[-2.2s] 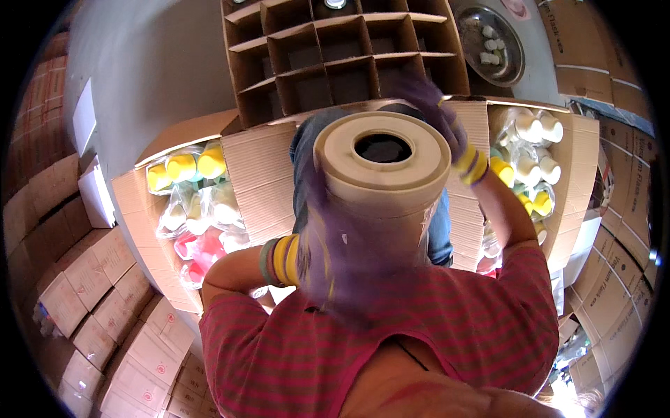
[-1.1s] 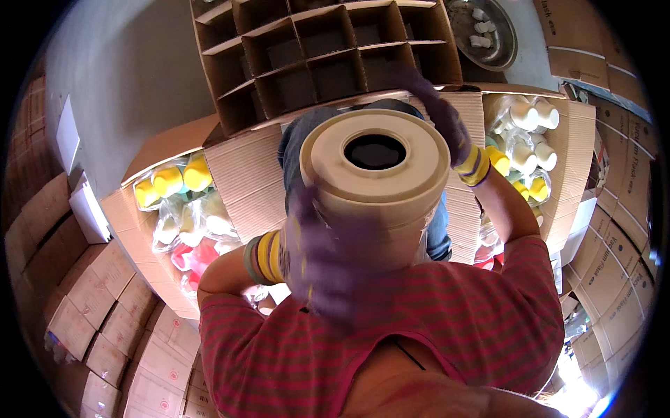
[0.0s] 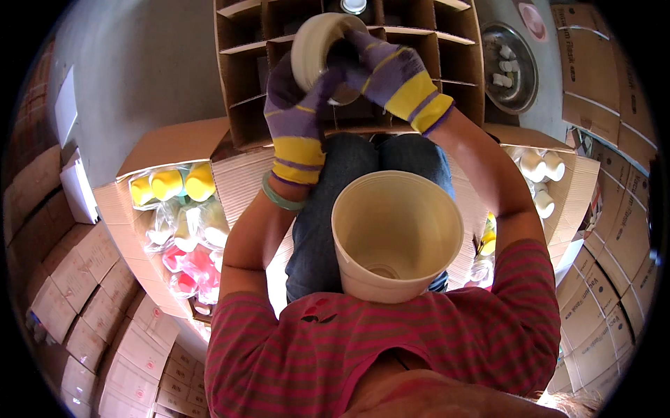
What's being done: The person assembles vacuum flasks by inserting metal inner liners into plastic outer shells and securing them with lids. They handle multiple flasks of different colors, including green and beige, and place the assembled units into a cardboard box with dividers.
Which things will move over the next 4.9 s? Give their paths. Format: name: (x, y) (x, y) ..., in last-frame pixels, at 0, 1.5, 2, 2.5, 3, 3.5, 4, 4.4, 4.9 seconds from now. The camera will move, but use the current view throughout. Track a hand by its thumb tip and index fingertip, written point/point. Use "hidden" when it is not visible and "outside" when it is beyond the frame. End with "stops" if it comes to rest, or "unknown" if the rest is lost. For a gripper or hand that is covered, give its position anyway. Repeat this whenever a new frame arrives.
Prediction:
beige plastic flask shell: (396, 238) (396, 238) (396, 238) (396, 238) (383, 259) (396, 271) (400, 281) (403, 305) (398, 313)
round beige lid with black center: (330, 57) (331, 80) (337, 100) (337, 100) (337, 100) (337, 100) (337, 100) (337, 100) (316, 67)
shiny silver flask liner: (354, 5) (348, 6) (383, 19) (443, 259) (417, 331) (411, 325) (411, 300) (414, 321) (403, 310)
left hand: (328, 79)/(303, 53) (310, 73)/(303, 70) (323, 30)/(354, 18) (387, 255)/(400, 166) (382, 272)/(371, 192) (365, 269)/(366, 178) (375, 261)/(374, 183) (397, 307)/(415, 215) (319, 78)/(321, 50)
right hand: (347, 63)/(331, 34) (338, 15)/outside (368, 26)/outside (467, 220)/(484, 150) (429, 305)/(430, 258) (418, 310)/(406, 258) (427, 299)/(415, 269) (425, 310)/(412, 282) (420, 300)/(413, 272)

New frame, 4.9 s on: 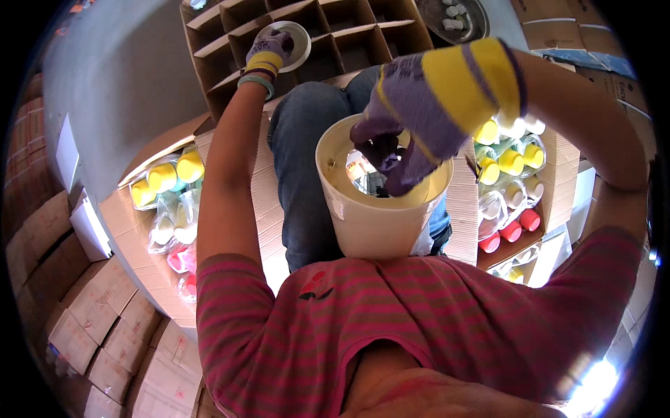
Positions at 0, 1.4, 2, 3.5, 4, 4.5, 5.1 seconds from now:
beige plastic flask shell: (382, 207) (375, 215) (383, 218) (367, 227) (370, 238) (376, 251) (384, 252)
round beige lid with black center: (284, 45) (369, 117) (387, 126) (362, 133) (367, 144) (374, 148) (381, 157)
left hand: (289, 53)/(286, 31) (294, 86)/(344, 73) (307, 111)/(362, 92) (325, 107)/(350, 64) (297, 86)/(372, 85) (307, 108)/(363, 94) (289, 87)/(316, 45)
right hand: (401, 178)/(386, 155) (439, 178)/(396, 122) (439, 171)/(407, 135) (364, 205)/(354, 150) (425, 243)/(391, 155) (458, 190)/(404, 133) (500, 202)/(416, 124)

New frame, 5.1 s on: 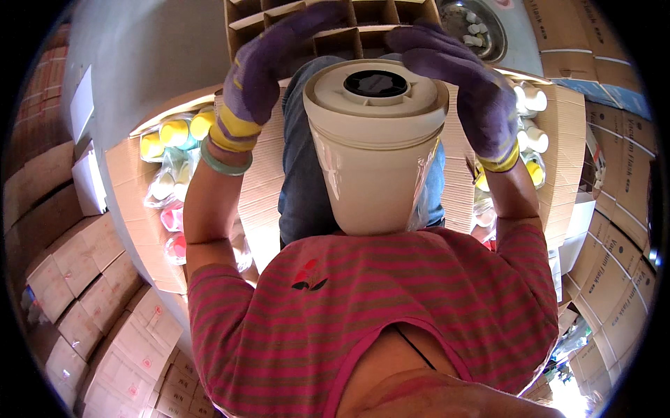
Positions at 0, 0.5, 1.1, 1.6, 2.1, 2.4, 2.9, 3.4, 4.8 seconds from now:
beige plastic flask shell: (376, 176) (388, 182) (392, 187) (394, 190) (387, 185) (362, 183) (370, 186) (379, 173) (381, 184)
round beige lid with black center: (376, 86) (399, 95) (396, 91) (395, 94) (390, 92) (367, 90) (365, 92) (396, 88) (391, 104)
left hand: (307, 50)/(333, 23) (369, 121)/(390, 62) (315, 148)/(368, 76) (333, 124)/(376, 73) (339, 118)/(363, 73) (331, 79)/(350, 51) (327, 82)/(356, 48) (322, 44)/(356, 36) (360, 89)/(380, 38)
right hand: (476, 123)/(405, 72) (412, 83)/(376, 59) (460, 95)/(410, 74) (457, 97)/(403, 70) (437, 90)/(397, 68) (438, 153)/(396, 108) (448, 121)/(390, 98) (431, 82)/(417, 66) (435, 71)/(405, 61)

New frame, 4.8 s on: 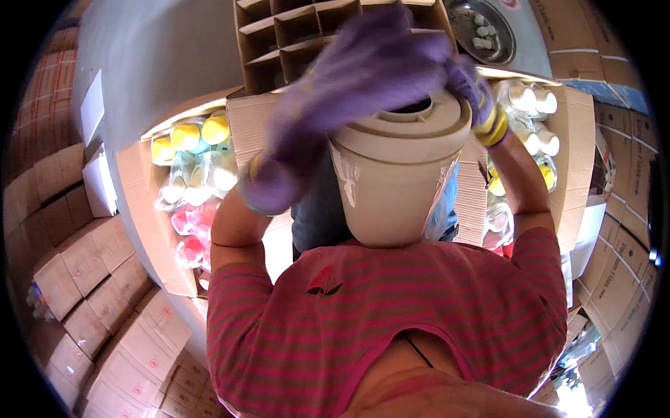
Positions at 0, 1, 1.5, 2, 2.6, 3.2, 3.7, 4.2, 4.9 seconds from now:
beige plastic flask shell: (395, 188) (385, 192) (393, 180) (377, 194) (378, 200) (402, 193) (406, 194) (404, 196) (396, 197)
round beige lid with black center: (403, 107) (390, 109) (410, 110) (385, 120) (377, 120) (419, 110) (424, 110) (425, 108) (393, 108)
left hand: (371, 92)/(390, 40) (374, 88)/(414, 53) (383, 128)/(402, 112) (340, 127)/(366, 131) (318, 89)/(328, 115) (403, 115)/(405, 125) (407, 121)/(432, 117) (407, 126)/(417, 125) (330, 96)/(349, 36)
right hand: (446, 73)/(415, 63) (452, 118)/(391, 94) (436, 132)/(397, 81) (400, 171)/(376, 95) (407, 196)/(365, 100) (455, 157)/(395, 65) (470, 152)/(392, 62) (441, 86)/(400, 52) (460, 68)/(442, 47)

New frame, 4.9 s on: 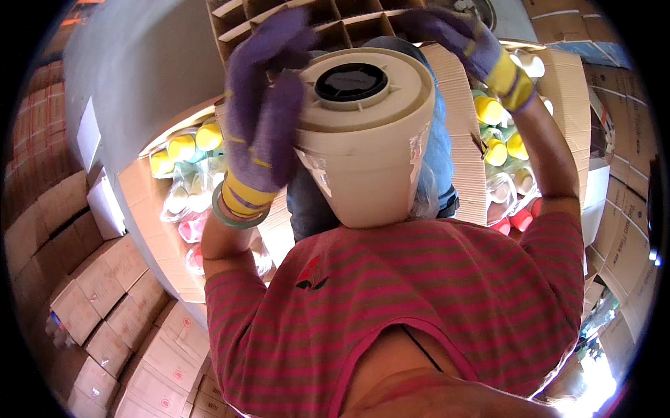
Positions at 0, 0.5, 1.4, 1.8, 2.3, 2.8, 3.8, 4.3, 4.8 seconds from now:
beige plastic flask shell: (368, 167) (382, 160) (412, 257) (414, 260) (409, 258) (406, 252) (378, 204) (373, 203) (375, 199)
round beige lid with black center: (353, 84) (381, 72) (437, 193) (446, 206) (446, 202) (443, 197) (416, 145) (408, 143) (417, 135)
small metal wrench: hidden (481, 144) (478, 176) (467, 228) (470, 222) (467, 184) (449, 94) (417, 122) (404, 100)
left hand: (291, 82)/(301, 26) (234, 104)/(317, 38) (399, 261)/(413, 229) (406, 258)/(420, 238) (401, 256)/(416, 231) (403, 252)/(418, 226) (398, 198)/(397, 170) (377, 196)/(359, 162) (390, 185)/(384, 141)
right hand: (432, 41)/(411, 23) (477, 150)/(487, 131) (494, 221)/(485, 209) (494, 226)/(481, 224) (495, 211)/(486, 206) (481, 194)/(469, 179) (461, 127)/(470, 89) (457, 146)/(456, 131) (438, 140)/(444, 121)

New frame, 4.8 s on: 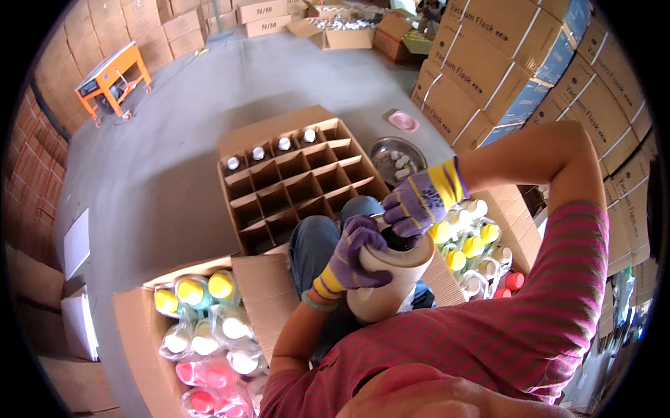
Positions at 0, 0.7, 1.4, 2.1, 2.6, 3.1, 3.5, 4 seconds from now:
beige plastic flask shell: (384, 287) (396, 287) (394, 294) (387, 296) (393, 292) (389, 269) (356, 257) (352, 260)
round beige lid with black center: (398, 238) (425, 242) (413, 243) (391, 252) (405, 250) (381, 228) (334, 217) (323, 229)
small metal wrench: (385, 224) (401, 233) (417, 242) (414, 237) (403, 230) (415, 231) (419, 232) hidden
clear plastic bag: (421, 305) (421, 305) (421, 305) (421, 305) (421, 305) (421, 305) (421, 305) (407, 237)
left hand: (391, 277)/(381, 246) (432, 262)/(419, 240) (417, 278)/(403, 254) (385, 291)/(374, 258) (409, 278)/(395, 249) (394, 248)/(381, 235) (324, 219)/(327, 221) (326, 231)/(318, 225)
right hand: (410, 240)/(409, 226) (408, 222)/(411, 214) (437, 237)/(422, 247) (431, 243)/(413, 240) (400, 243)/(405, 232) (420, 210)/(420, 201) (419, 239)/(420, 228) (406, 241)/(397, 240)

